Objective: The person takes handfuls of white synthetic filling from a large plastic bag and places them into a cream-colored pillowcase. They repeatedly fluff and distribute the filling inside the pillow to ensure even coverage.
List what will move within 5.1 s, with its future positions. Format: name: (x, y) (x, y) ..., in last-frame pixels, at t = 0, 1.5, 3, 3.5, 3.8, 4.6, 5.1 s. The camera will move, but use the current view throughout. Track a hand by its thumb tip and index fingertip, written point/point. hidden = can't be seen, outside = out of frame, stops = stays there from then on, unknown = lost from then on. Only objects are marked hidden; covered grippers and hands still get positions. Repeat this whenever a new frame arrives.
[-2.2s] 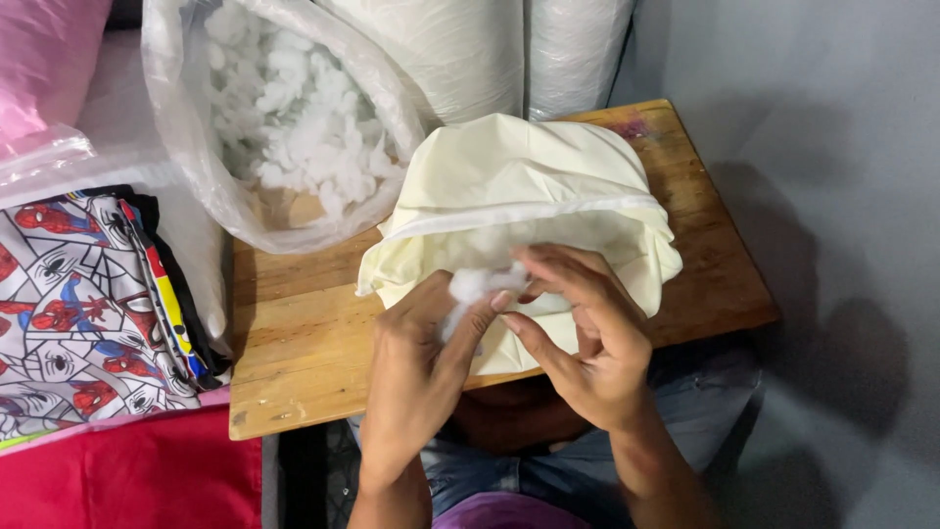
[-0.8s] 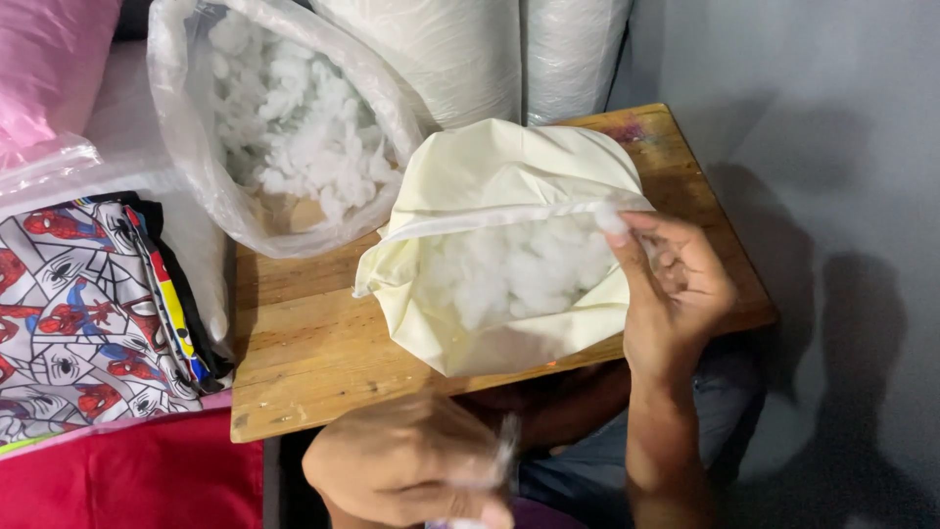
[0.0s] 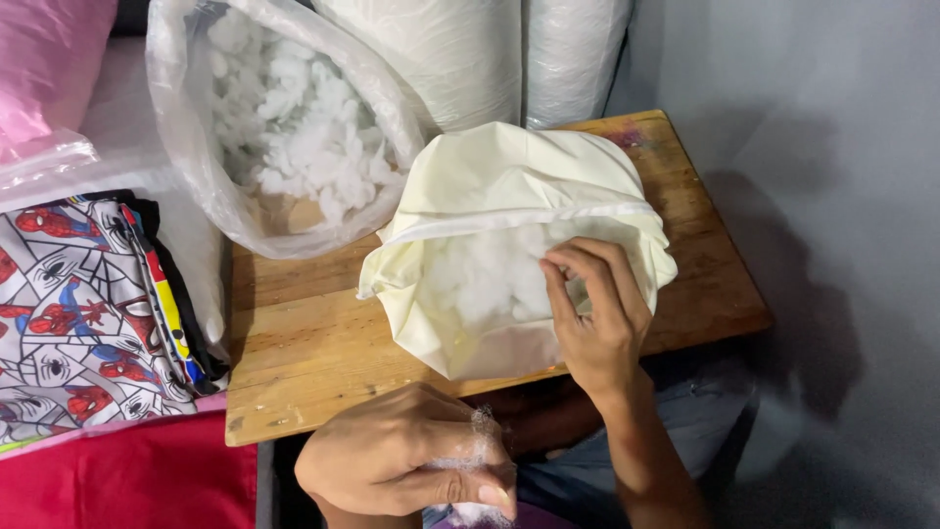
handful of white filling: (473, 492) (473, 310) (458, 311) (442, 316) (440, 319) (438, 313) (440, 309)
left hand: (495, 499)/(510, 502) (505, 308)/(494, 299) (501, 299)/(500, 297) (488, 295)/(491, 283) (490, 298)/(491, 287) (488, 294)/(492, 282) (487, 288)/(492, 278)
right hand: (546, 256)/(550, 253) (558, 300)/(557, 283) (583, 320)/(613, 277) (601, 285)/(605, 280) (586, 307)/(563, 297) (587, 308)/(572, 302) (541, 357)/(569, 320)

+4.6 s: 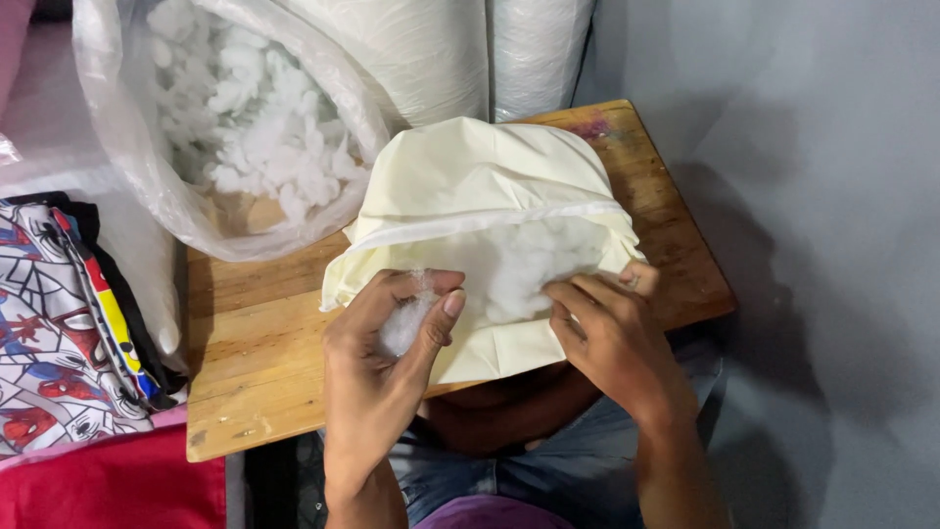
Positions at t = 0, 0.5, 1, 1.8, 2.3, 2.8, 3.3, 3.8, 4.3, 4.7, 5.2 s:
handful of white filling: (405, 322) (407, 317) (440, 321) (347, 338) (455, 313) (450, 301) (461, 293) (474, 287) (493, 282) (485, 301) (411, 304)
left hand: (457, 299)/(460, 286) (456, 292)/(460, 282) (475, 301)/(489, 290) (390, 304)/(385, 299) (433, 270)/(477, 249) (482, 293)/(472, 287) (487, 286)/(479, 276) (482, 285)/(474, 267) (524, 312)/(499, 266) (493, 296)/(489, 272) (439, 285)/(425, 266)
right hand: (559, 305)/(545, 300) (515, 358)/(542, 318) (490, 330)/(498, 291) (573, 299)/(548, 290) (513, 346)/(523, 285) (512, 296)/(515, 277) (509, 304)/(514, 285) (534, 282)/(545, 265) (515, 303)/(527, 297) (503, 320)/(507, 275) (570, 289)/(573, 288)

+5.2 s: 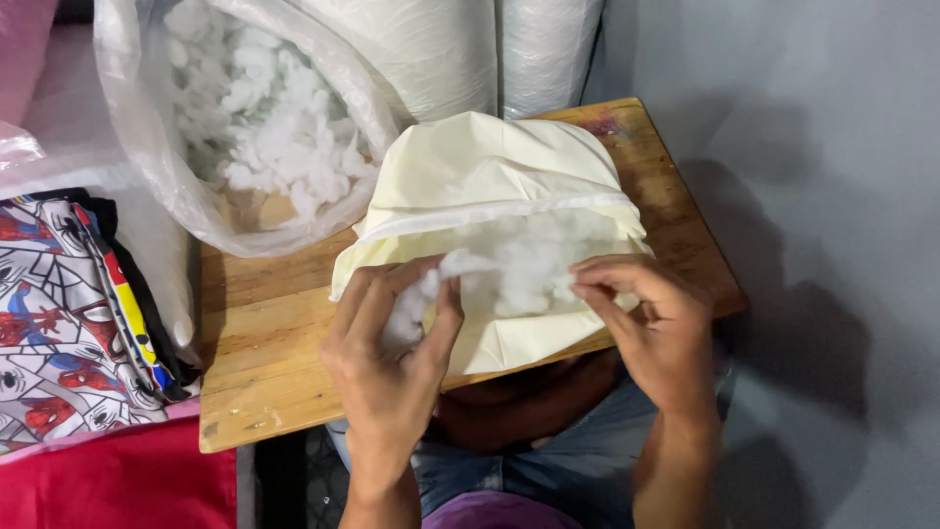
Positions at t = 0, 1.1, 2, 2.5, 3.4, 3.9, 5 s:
handful of white filling: (420, 298) (461, 305) (457, 296) (361, 349) (365, 385) (460, 305) (448, 283)
left hand: (448, 280)/(434, 261) (477, 287)/(479, 292) (437, 318)/(426, 327) (412, 331)/(388, 333) (391, 349)/(365, 392) (432, 329)/(457, 260) (466, 304)/(441, 220)
right hand: (578, 286)/(580, 285) (523, 309)/(525, 297) (477, 310)/(483, 293) (451, 325)/(442, 318) (491, 371)/(504, 368) (492, 388)/(506, 309) (503, 333)/(518, 269)

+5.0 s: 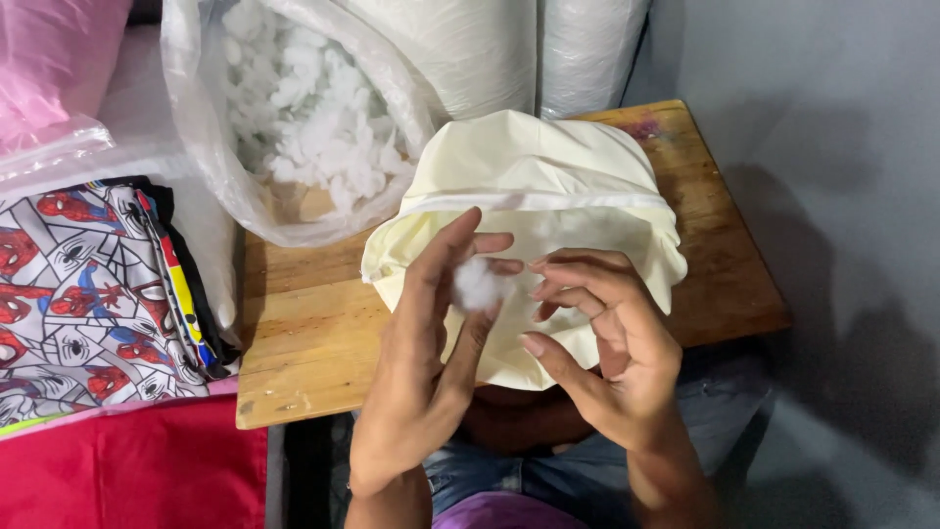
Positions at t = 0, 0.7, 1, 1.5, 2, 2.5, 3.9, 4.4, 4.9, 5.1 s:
handful of white filling: (476, 284) (549, 278) (600, 269) (541, 298) (517, 312) (484, 312) hidden hidden hidden hidden
handful of white filling: hidden hidden hidden hidden hidden hidden hidden (236, 78) (215, 52) (158, 28)
left hand: (493, 305)/(473, 221) (491, 306)/(503, 262) (531, 349)/(517, 269) (503, 305)/(514, 286) (505, 328)/(501, 296) (398, 301)/(368, 354) (346, 149)/(310, 100) (215, 55)/(246, 41) (173, 24)/(220, 27) (94, 1)/outside
right hand: (529, 337)/(547, 273) (597, 267)/(631, 243) (608, 275)/(626, 248) (543, 320)/(562, 261) (545, 315)/(553, 302) (517, 317)/(524, 304) (812, 284)/(790, 273) (748, 288)/(740, 278) (664, 270)/(705, 248) (513, 197)/(529, 172)

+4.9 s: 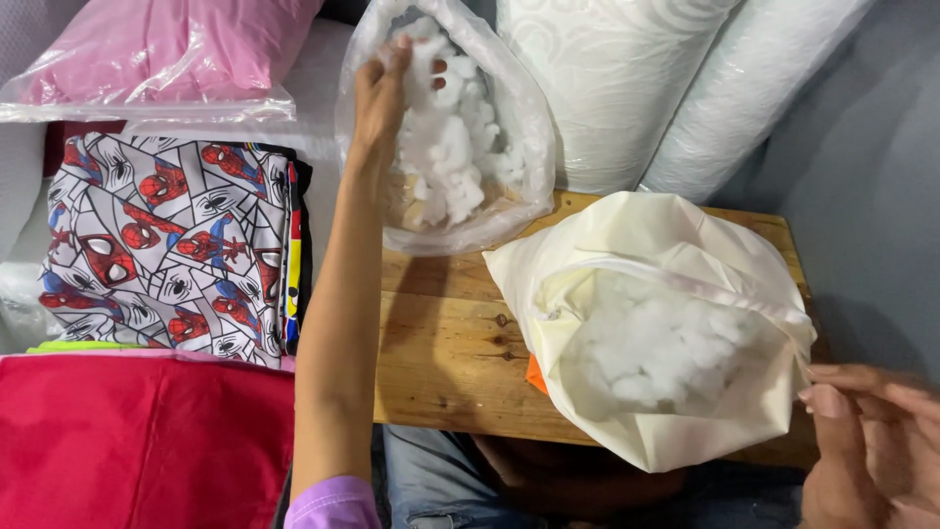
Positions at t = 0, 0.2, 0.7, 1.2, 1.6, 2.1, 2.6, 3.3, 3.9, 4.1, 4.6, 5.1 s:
cream pillowcase: (656, 323) (656, 323) (656, 323) (656, 323) (656, 323) (656, 323) (656, 323) (656, 323) (656, 323) (647, 311) (633, 309) (650, 319)
handful of white filling: (421, 66) (404, 39) (602, 99) (728, 262) (762, 344) (892, 388) (812, 362) (818, 399) (898, 425) (837, 410) hidden hidden
left hand: (404, 36)/(430, 46) (371, 5)/(421, 18) (565, 101)/(610, 86) (737, 268)/(715, 254) (740, 346)/(769, 325) (714, 394)/(732, 367) (677, 439)/(660, 390) (808, 400)/(845, 369) (783, 406)/(775, 385) (796, 490)/(767, 406) (668, 434)/(684, 441) (651, 263)/(643, 272)
right hand: (829, 388)/(892, 381) (729, 283)/(757, 266) (600, 133)/(637, 66) (715, 336)/(817, 201) (750, 370)/(793, 356) (841, 378)/(913, 352) (807, 410)/(850, 381) (782, 402)/(798, 390) (864, 422)/(891, 417) (813, 401)/(811, 386) (746, 393)/(747, 377) (768, 388)/(766, 375)

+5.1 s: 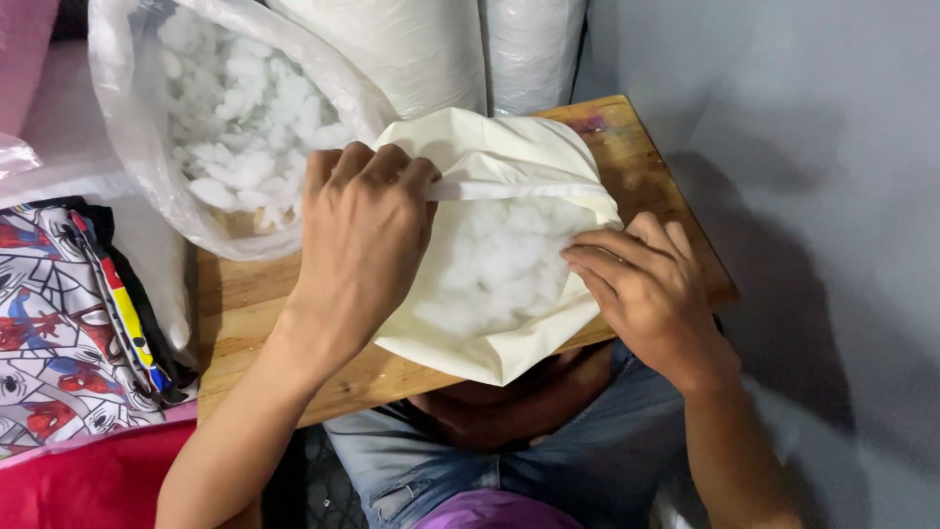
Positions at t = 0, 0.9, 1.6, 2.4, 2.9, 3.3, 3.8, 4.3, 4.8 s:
cream pillowcase: (482, 238) (503, 243) stops
left hand: (414, 187)/(411, 199) (183, 125)/(175, 111) (248, 200)/(272, 182) (201, 141)/(205, 150) (200, 134)/(227, 132) (202, 155)/(217, 149) (194, 166)/(221, 154) (266, 202)/(212, 146) (259, 168)/(248, 160)
right hand: (570, 263)/(564, 252) (626, 250)/(620, 240) (630, 244)/(634, 239) (601, 244)/(606, 235) (281, 110)/(245, 57) (294, 146)/(256, 105) (237, 191)/(204, 161) (226, 135)/(223, 142) (191, 102)/(188, 125)

